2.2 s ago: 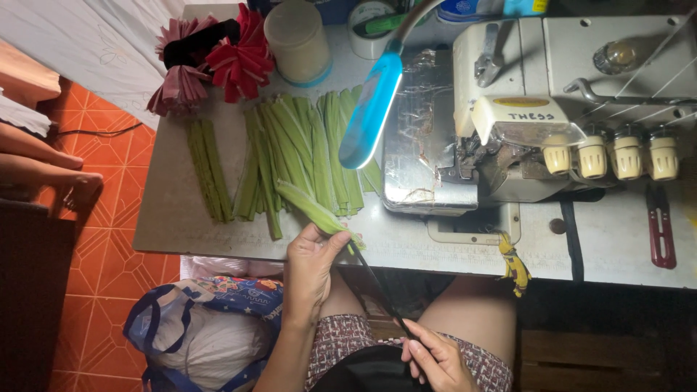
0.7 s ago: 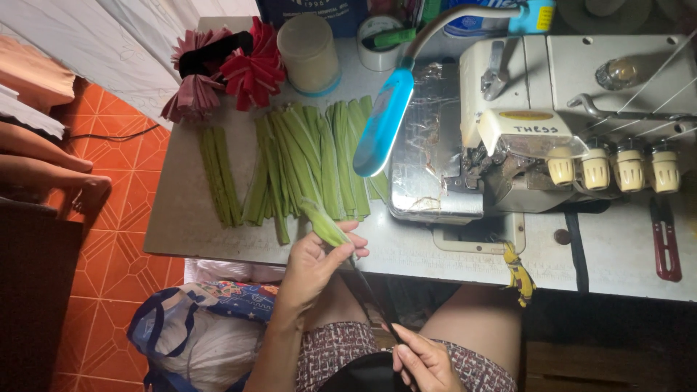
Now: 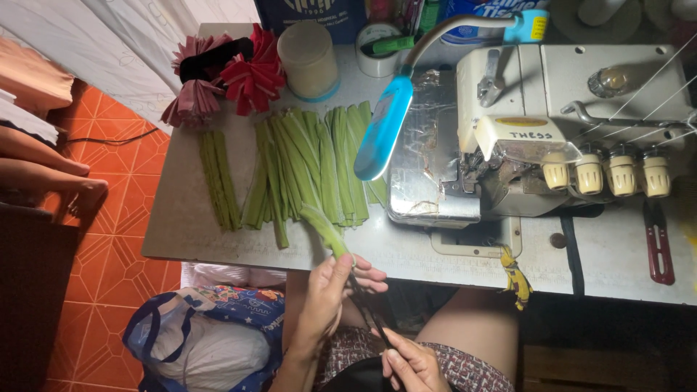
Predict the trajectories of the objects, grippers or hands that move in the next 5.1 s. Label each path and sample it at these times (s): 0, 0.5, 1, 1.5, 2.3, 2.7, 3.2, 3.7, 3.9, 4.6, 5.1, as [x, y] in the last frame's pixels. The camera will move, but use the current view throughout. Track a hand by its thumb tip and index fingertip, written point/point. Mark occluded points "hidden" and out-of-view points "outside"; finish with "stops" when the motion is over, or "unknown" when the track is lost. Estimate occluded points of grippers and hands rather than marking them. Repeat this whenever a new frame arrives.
black screwdriver-like rod: [374, 318] [372, 317] [373, 304] [382, 308] [360, 303] [366, 272] [360, 303] [369, 272] [362, 300] [404, 285] [380, 315]
green fabric tube: [326, 231] [327, 231] [347, 233] [365, 249] [335, 253] [370, 281] [342, 265] [369, 270] [333, 254] [387, 287] [375, 317]
left hand: [351, 256]/[372, 266] [331, 235]/[359, 254] [356, 265]/[383, 263] [370, 273]/[387, 302] [317, 248]/[347, 234] [360, 267]/[381, 277] [330, 256]/[344, 246] [363, 263]/[376, 260] [323, 239]/[340, 234] [387, 296]/[393, 292] [369, 282]/[361, 281]
right hand: [389, 352]/[377, 326] [387, 349]/[373, 328] [387, 341]/[379, 321] [386, 331]/[385, 316] [381, 336]/[378, 325] [384, 327]/[386, 326] [378, 337]/[375, 322] [385, 324]/[387, 315] [385, 339]/[382, 324] [370, 320]/[377, 283] [386, 343]/[379, 352]

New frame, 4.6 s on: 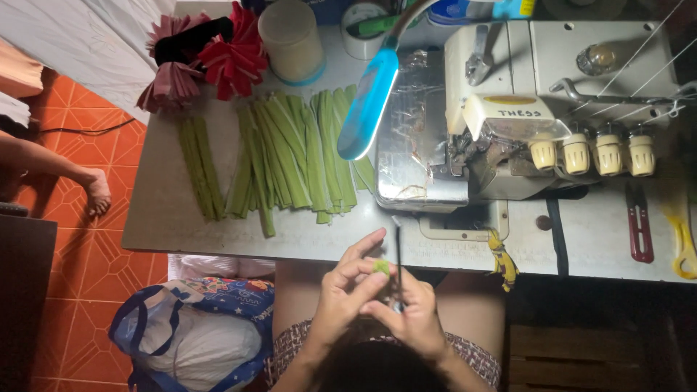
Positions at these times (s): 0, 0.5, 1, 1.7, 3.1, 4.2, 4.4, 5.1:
black screwdriver-like rod: [399, 267] [374, 297] [419, 321] [337, 309] [356, 292] [363, 268] [375, 270] [379, 285]
green fabric tube: [381, 269] [370, 300] [310, 200] [203, 207] hidden hidden hidden hidden
green fabric tube: hidden hidden hidden hidden hidden [310, 197] [324, 194] [326, 203]
left hand: [382, 277]/[387, 274] [363, 265]/[356, 264] [310, 236]/[312, 239] [196, 158]/[197, 163] [249, 180]/[233, 170] [328, 209]/[332, 199] [342, 206]/[347, 187] [352, 220]/[349, 210]
right hand: [365, 302]/[371, 266] [381, 325]/[374, 334] [422, 338]/[417, 334] [353, 335]/[337, 327] [366, 319]/[356, 310] [391, 315]/[380, 294] [399, 318]/[389, 296] [397, 325]/[386, 303]

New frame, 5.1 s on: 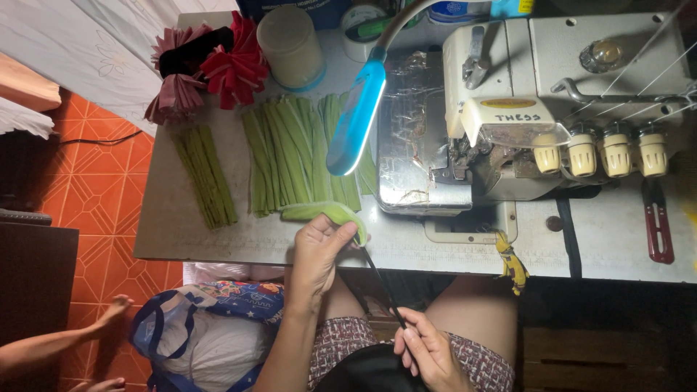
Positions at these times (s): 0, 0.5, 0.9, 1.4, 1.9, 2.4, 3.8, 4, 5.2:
black screwdriver-like rod: [387, 292] [386, 298] [383, 299] [384, 307] [380, 307] [378, 309] [378, 299] [375, 296] [358, 321]
green fabric tube: [329, 211] [328, 221] [335, 228] [343, 236] [343, 232] [347, 258] [355, 263] [362, 276] [246, 260]
left hand: [356, 229]/[352, 218] [361, 232]/[355, 251] [361, 244]/[366, 235] [362, 246]/[380, 267] [344, 229]/[377, 245] [335, 244]/[372, 243] [342, 255]/[348, 239] [353, 260]/[365, 254] [207, 219]/[213, 222]
right hand: [406, 333]/[395, 310] [403, 334]/[392, 314] [403, 338]/[391, 318] [401, 340]/[389, 321] [398, 338]/[385, 319] [397, 340]/[392, 330] [397, 330]/[391, 322] [397, 333]/[392, 324] [380, 345]/[381, 347]

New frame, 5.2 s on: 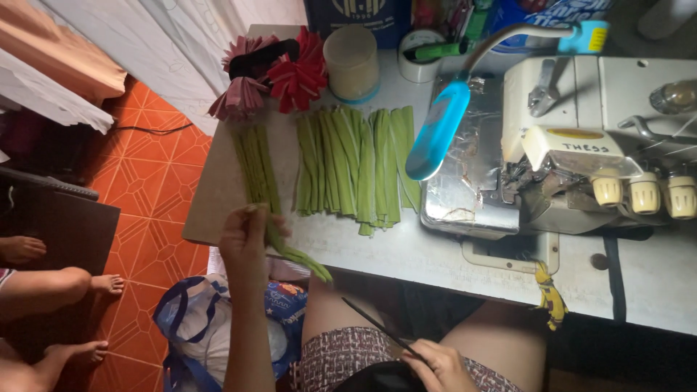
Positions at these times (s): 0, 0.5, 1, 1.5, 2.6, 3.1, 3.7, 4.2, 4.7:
black screwdriver-like rod: [383, 330] [398, 304] [400, 291] [400, 286] [404, 294] [405, 299] [406, 300] [410, 295] [417, 315]
green fabric tube: [290, 252] [239, 162] hidden hidden hidden hidden hidden hidden hidden
green fabric tube: hidden hidden hidden [314, 154] [360, 204] [367, 208] [392, 208] [392, 222] [403, 239]
left hand: [260, 208]/[265, 212] [227, 118]/[218, 115] [301, 180]/[282, 186] [323, 172]/[324, 166] [390, 229]/[387, 227] [393, 233]/[386, 246] [390, 223]/[410, 238] [374, 239]/[424, 238] [411, 257]/[427, 278]
right hand: [404, 357]/[404, 360] [412, 336]/[412, 340] [416, 327]/[413, 318] [416, 325]/[412, 307] [419, 332]/[406, 313] [420, 335]/[405, 316] [421, 333]/[406, 315] [423, 334]/[409, 314] [423, 342]/[409, 333]

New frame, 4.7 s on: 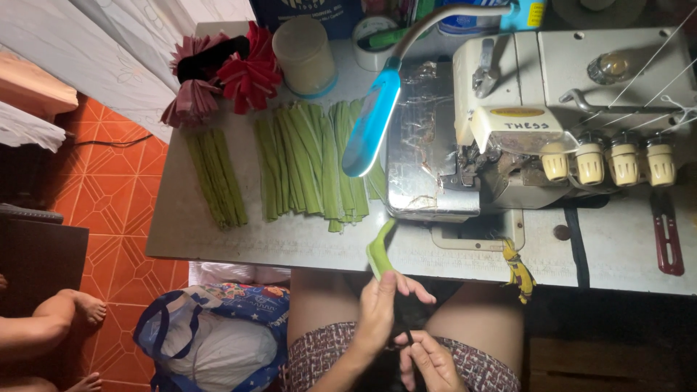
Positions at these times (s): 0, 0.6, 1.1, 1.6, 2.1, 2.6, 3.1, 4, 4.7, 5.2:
black screwdriver-like rod: [402, 321] [399, 320] [394, 320] [378, 310] [378, 312] [397, 317] [395, 290] [389, 240] [340, 292] [333, 306]
green fabric tube: [378, 250] [362, 251] [355, 257] [340, 259] [344, 256] [322, 256] [365, 277] [344, 264] [311, 294] [291, 294]
left hand: [387, 269]/[406, 289] [372, 254]/[393, 288] [354, 261]/[380, 283] [318, 231]/[339, 225] [344, 245]/[364, 247] [306, 240]/[327, 236] [371, 284]/[381, 278] [339, 286]/[341, 277] [285, 254]/[289, 256] [245, 231]/[247, 237]
right hand: [410, 349]/[396, 340] [404, 358]/[397, 335] [407, 349]/[393, 341] [401, 345]/[394, 335] [403, 344]/[394, 329] [432, 350]/[424, 346] [365, 311]/[366, 282] [353, 307]/[364, 273] [337, 333]/[341, 354] [336, 346]/[337, 364]

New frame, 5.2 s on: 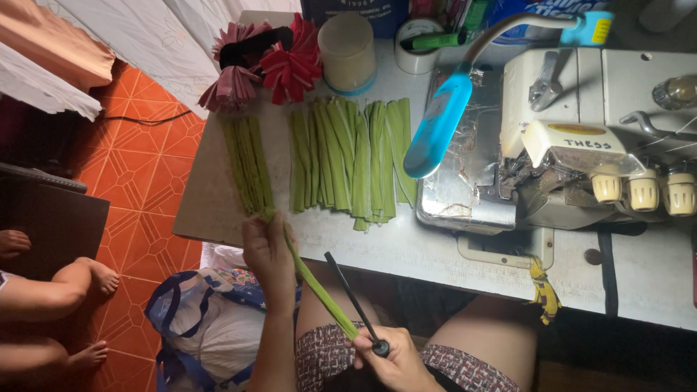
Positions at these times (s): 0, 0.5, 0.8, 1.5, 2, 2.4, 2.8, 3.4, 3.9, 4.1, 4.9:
black screwdriver-like rod: [353, 299] [364, 289] [370, 284] [387, 279] [391, 305] [401, 314] [401, 310] [400, 316] stops
green fabric tube: [314, 283] [235, 153] hidden hidden hidden hidden hidden hidden hidden hidden hidden
green fabric tube: hidden hidden hidden [289, 160] [325, 220] [333, 222] [342, 231] [351, 237] [351, 236] [355, 236] [379, 232]
left hand: [276, 216]/[277, 223] [234, 111]/[230, 113] [235, 121]/[214, 114] [286, 174]/[282, 175] [344, 250]/[343, 237] [355, 246]/[353, 227] [363, 248]/[363, 243] [371, 261]/[372, 253] [366, 253]/[374, 255] [371, 253]/[379, 243] [374, 252]/[394, 256]
right hand: [353, 339]/[352, 357] [368, 325]/[363, 338] [371, 322]/[364, 332] [384, 325]/[380, 328] [419, 346]/[404, 349] [433, 356]/[420, 368] [434, 357]/[423, 368] [425, 352]/[413, 365] [420, 348]/[407, 359] stops

